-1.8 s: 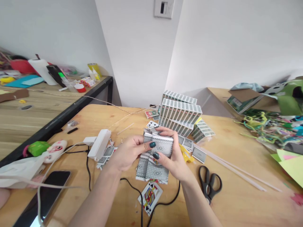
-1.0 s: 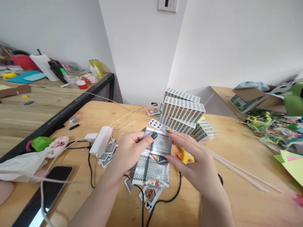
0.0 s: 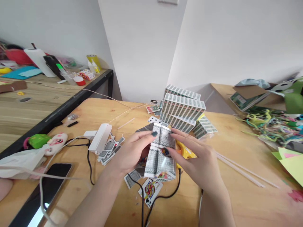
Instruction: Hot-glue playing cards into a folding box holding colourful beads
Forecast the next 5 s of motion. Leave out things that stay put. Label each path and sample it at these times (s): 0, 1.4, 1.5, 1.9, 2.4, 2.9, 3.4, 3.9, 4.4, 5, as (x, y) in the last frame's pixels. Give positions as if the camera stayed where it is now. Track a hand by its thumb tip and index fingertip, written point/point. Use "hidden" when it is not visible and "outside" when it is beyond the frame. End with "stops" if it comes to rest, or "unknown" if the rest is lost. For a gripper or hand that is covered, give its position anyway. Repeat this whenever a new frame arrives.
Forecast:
left hand: (159, 136)/(160, 140) (160, 135)/(157, 145) (160, 134)/(156, 145) (160, 134)/(156, 145) (160, 135)/(159, 145) (161, 136)/(158, 146) (161, 137)/(156, 148) stops
right hand: (170, 148)/(170, 137) (178, 152)/(171, 138) (178, 152)/(171, 139) (178, 151)/(171, 139) (178, 151)/(173, 142) (178, 150)/(174, 143) (175, 152)/(177, 130) (175, 152)/(175, 130) (178, 153)/(178, 135) (178, 153)/(177, 138)

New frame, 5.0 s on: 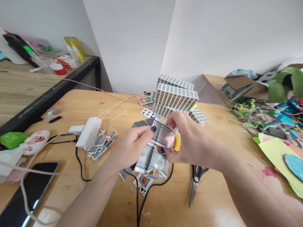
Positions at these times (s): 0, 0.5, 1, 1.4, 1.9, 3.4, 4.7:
folding box of grey playing cards: (154, 149) (152, 152) (155, 154) (152, 152) (147, 132) (151, 134) (149, 136)
left hand: (153, 130)/(148, 142) (154, 132)/(152, 144) (158, 133)/(153, 148) (154, 132)/(148, 145) (155, 158)/(141, 112) (148, 145)/(153, 111) (145, 147)/(149, 142)
right hand: (171, 145)/(170, 130) (169, 148)/(174, 131) (174, 129)/(168, 131) (163, 134)/(170, 128) (155, 123)/(163, 119) (161, 143)/(157, 128) (159, 142)/(155, 131)

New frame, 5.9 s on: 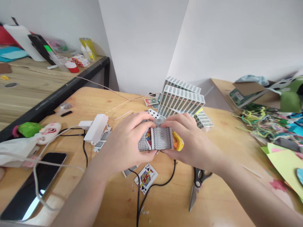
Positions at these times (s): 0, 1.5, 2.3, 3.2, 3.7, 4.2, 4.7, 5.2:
folding box of grey playing cards: (155, 137) (154, 143) (145, 136) (141, 140) (141, 140) (140, 141) stops
left hand: (152, 146)/(157, 127) (148, 150)/(156, 138) (144, 143)/(140, 129) (136, 151)/(132, 134) (136, 152)/(130, 137) (133, 154)/(129, 138) stops
right hand: (165, 146)/(162, 127) (158, 155)/(161, 134) (149, 146)/(151, 134) (144, 150)/(145, 140) (145, 150)/(145, 141) (141, 150)/(143, 143) (142, 150)/(142, 143) (143, 151)/(140, 144)

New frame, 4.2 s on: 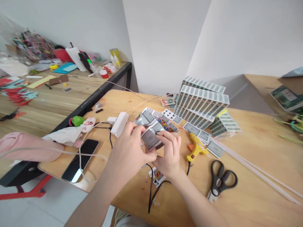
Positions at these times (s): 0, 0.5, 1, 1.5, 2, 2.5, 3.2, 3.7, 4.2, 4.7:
folding box of grey playing cards: (154, 136) (153, 137) (152, 135) (153, 135) (154, 135) (152, 135) (153, 136) (154, 134) (153, 136) (172, 128)
left hand: (148, 147)/(145, 132) (149, 147)/(146, 135) (148, 146)/(145, 134) (149, 144)/(146, 133) (149, 144)/(146, 133) (148, 146)/(146, 133) (148, 145)/(145, 132) (150, 143)/(147, 133) (149, 143)/(147, 131) (162, 137)/(164, 132)
right hand: (154, 144)/(156, 138) (156, 144)/(155, 138) (156, 145)/(154, 138) (155, 145)/(155, 137) (155, 144)/(156, 137) (155, 146)/(155, 137) (156, 146)/(155, 137) (156, 145)/(156, 136) (156, 145)/(156, 137) (165, 150)/(173, 130)

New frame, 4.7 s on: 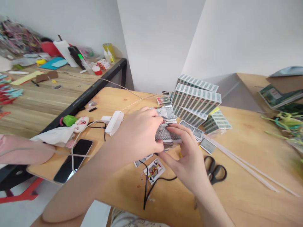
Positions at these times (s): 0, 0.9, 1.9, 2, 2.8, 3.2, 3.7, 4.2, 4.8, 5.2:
folding box of grey playing cards: (166, 128) (173, 123) (174, 123) (174, 123) (174, 125) (174, 124) stops
left hand: (156, 137)/(159, 131) (166, 132)/(171, 125) (168, 133)/(171, 120) (168, 133)/(171, 122) (167, 133)/(170, 125) (168, 134)/(170, 125) (169, 133)/(170, 127) (167, 133)/(172, 122) (168, 132)/(173, 124) (166, 131)/(171, 121)
right hand: (159, 149)/(167, 129) (179, 137)/(172, 121) (182, 137)/(174, 123) (182, 136)/(173, 124) (181, 137)/(170, 125) (183, 137)/(170, 125) (181, 137)/(171, 128) (179, 137)/(175, 126) (179, 137)/(174, 125) (183, 139)/(178, 124)

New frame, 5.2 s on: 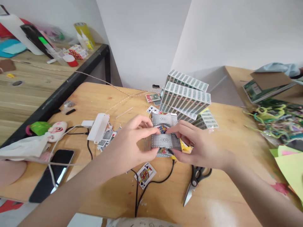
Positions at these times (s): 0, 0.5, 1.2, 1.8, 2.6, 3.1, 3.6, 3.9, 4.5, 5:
folding box of grey playing cards: (165, 135) (163, 135) (163, 135) (163, 135) (162, 135) (162, 134) (161, 133) (162, 141) (160, 139) (160, 146)
yellow hot glue gun: (185, 147) (185, 147) (185, 147) (185, 147) (185, 147) (185, 147) (185, 147) (183, 141) (200, 141) hidden
left hand: (155, 145)/(160, 133) (151, 147)/(158, 135) (152, 147)/(157, 136) (150, 146)/(153, 133) (150, 145)/(155, 134) (151, 146)/(156, 133) (147, 144)/(153, 134) (147, 154)/(155, 143) (142, 152)/(155, 140) (142, 165)/(155, 155)
right hand: (173, 151)/(167, 135) (173, 149)/(166, 136) (171, 150)/(166, 137) (171, 150)/(167, 136) (170, 148)/(166, 137) (168, 148)/(164, 135) (184, 146)/(188, 159) (175, 144)/(180, 155) (192, 147)/(196, 148) (209, 147)/(232, 154)

